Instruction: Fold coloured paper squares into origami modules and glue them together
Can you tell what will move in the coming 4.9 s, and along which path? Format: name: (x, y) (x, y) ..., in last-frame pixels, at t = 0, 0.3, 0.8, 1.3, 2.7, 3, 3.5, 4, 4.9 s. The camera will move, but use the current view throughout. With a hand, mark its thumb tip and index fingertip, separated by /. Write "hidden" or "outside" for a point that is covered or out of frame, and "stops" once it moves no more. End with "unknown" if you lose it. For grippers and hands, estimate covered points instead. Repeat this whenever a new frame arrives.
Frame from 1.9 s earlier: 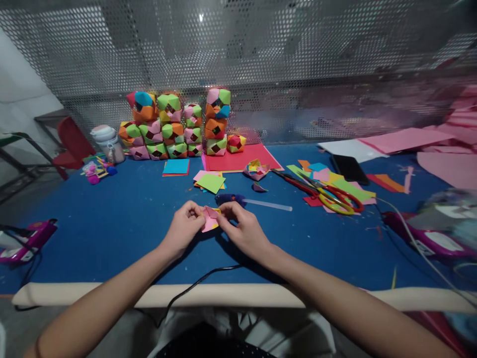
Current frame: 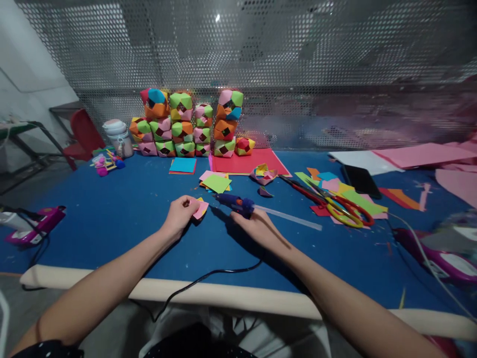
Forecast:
pink and yellow origami module: (200, 209) (202, 214) (202, 215) (202, 214) (202, 209) (205, 211) (202, 214) stops
blue hot glue gun: (238, 204) (231, 212) (229, 216) (230, 216) (238, 204) (239, 204) (233, 212) (230, 216) (232, 213)
right hand: (235, 212)/(230, 211) (224, 219)/(230, 221) (225, 223)/(231, 223) (227, 223)/(232, 223) (244, 215)/(258, 223) (240, 214)/(245, 215) (229, 220)/(230, 219) stops

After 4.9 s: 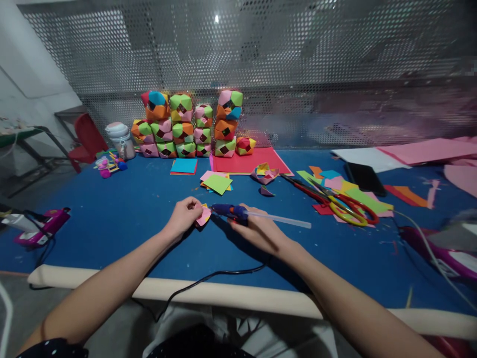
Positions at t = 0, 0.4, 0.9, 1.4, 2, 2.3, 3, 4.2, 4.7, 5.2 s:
pink and yellow origami module: (203, 215) (202, 210) (211, 215) (220, 227) (219, 228) (218, 229) (219, 231) (215, 217) (218, 226) (216, 229)
blue hot glue gun: (233, 213) (239, 202) stops
left hand: (205, 210)/(202, 209) (204, 204)/(200, 204) (212, 207)/(206, 208) (221, 218)/(217, 218) (218, 218)/(217, 218) (220, 221)/(218, 220) (221, 221)/(220, 224) (217, 215)/(212, 209) (222, 219)/(225, 223) (219, 217)/(224, 222)
right hand: (230, 221)/(230, 219) (236, 207)/(239, 209) (232, 227)/(232, 229) (225, 218)/(226, 220) (229, 221)/(223, 224) (228, 223)/(221, 229) (224, 223)/(223, 229) (223, 219)/(223, 226) (225, 219)/(230, 232) (223, 222)/(229, 234)

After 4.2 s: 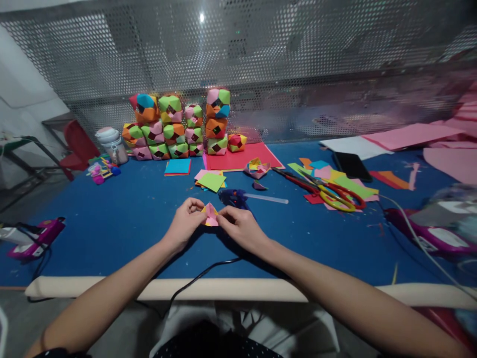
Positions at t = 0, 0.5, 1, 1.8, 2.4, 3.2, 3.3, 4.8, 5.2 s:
pink and yellow origami module: (210, 216) (214, 224) (212, 227) (210, 222) (211, 222) (280, 178) stops
left hand: (211, 213)/(206, 207) (216, 216)/(220, 220) (214, 215)/(219, 219) (214, 213)/(215, 213) (212, 211)/(213, 206) (156, 181)/(148, 175) (146, 180)/(134, 176) (143, 184)/(133, 185) (141, 186)/(132, 187)
right hand: (218, 216)/(218, 224) (220, 216)/(226, 229) (218, 220)/(225, 231) (215, 219)/(219, 224) (221, 217)/(221, 222) (285, 172)/(286, 171) (285, 174)/(287, 168) (302, 180)/(306, 178) (299, 179)/(305, 179)

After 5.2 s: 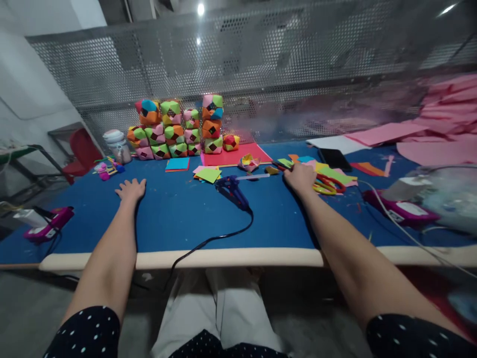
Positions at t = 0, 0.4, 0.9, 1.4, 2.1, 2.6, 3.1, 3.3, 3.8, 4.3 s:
green paper square: (209, 174) (209, 174) (209, 174) (209, 174) (209, 174) (210, 175) (184, 181) (187, 176) (209, 197) (210, 209)
left hand: (145, 180)/(136, 183) (145, 182)/(137, 184) (145, 184)/(138, 186) (145, 186)/(140, 188) (172, 177)/(172, 174) (207, 180)/(209, 183) (177, 180)/(181, 180) (181, 184)/(184, 184) (195, 198)/(199, 195) (198, 201)/(200, 201)
right hand: (287, 171)/(293, 171) (287, 173)/(294, 171) (286, 170)/(290, 169) (290, 172)/(289, 170) (234, 194)/(232, 186) (235, 191)/(235, 191) unknown

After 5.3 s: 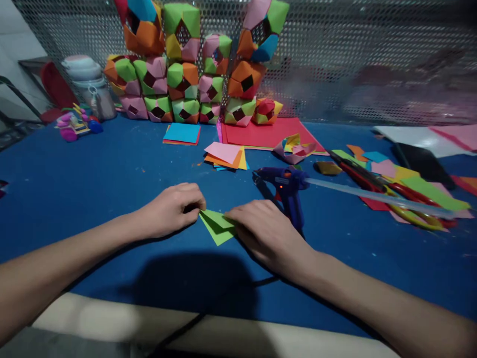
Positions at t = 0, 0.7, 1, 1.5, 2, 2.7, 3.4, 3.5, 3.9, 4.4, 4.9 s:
green paper square: (218, 226) (221, 228) (224, 230) (228, 228) (228, 226) (232, 230) (222, 240) (222, 241) (218, 241) stops
left hand: (198, 210)/(203, 215) (198, 211)/(205, 218) (215, 225)/(216, 224) (220, 234)/(217, 232) (220, 228)/(224, 220) (212, 214)/(220, 212) (201, 216)/(208, 222) (200, 216)/(208, 223) (204, 215)/(213, 222) (208, 220)/(213, 223) (209, 219)/(213, 223)
right hand: (239, 225)/(225, 221) (242, 233)/(231, 234) (242, 232)/(232, 234) (244, 227)/(237, 228) (249, 226)/(239, 224) (242, 226)/(248, 233) (245, 241)/(230, 241) (243, 245)/(227, 244) (240, 248)/(224, 244) (241, 254)/(223, 248) (237, 264)/(219, 251)

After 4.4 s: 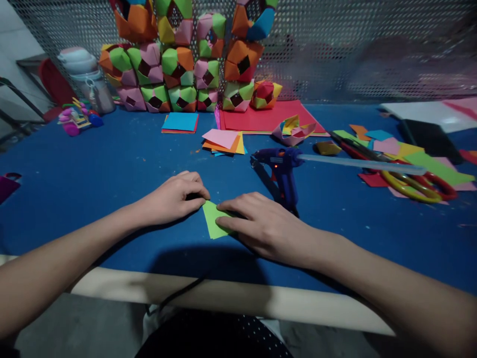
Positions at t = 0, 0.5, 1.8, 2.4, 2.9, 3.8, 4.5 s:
green paper square: (215, 221) (213, 221) (227, 224) (226, 222) (219, 217) (236, 184) (217, 188)
left hand: (205, 200)/(210, 203) (206, 199)/(210, 203) (216, 225)/(213, 229) (213, 223)/(209, 222) (215, 233)/(219, 213) (216, 186)/(215, 194) (201, 182)/(198, 189)
right hand: (235, 227)/(219, 225) (232, 237)/(216, 227) (247, 240)/(260, 248) (253, 243)/(260, 250) (236, 228)/(237, 226) (244, 200)/(238, 180) (234, 185)/(232, 189)

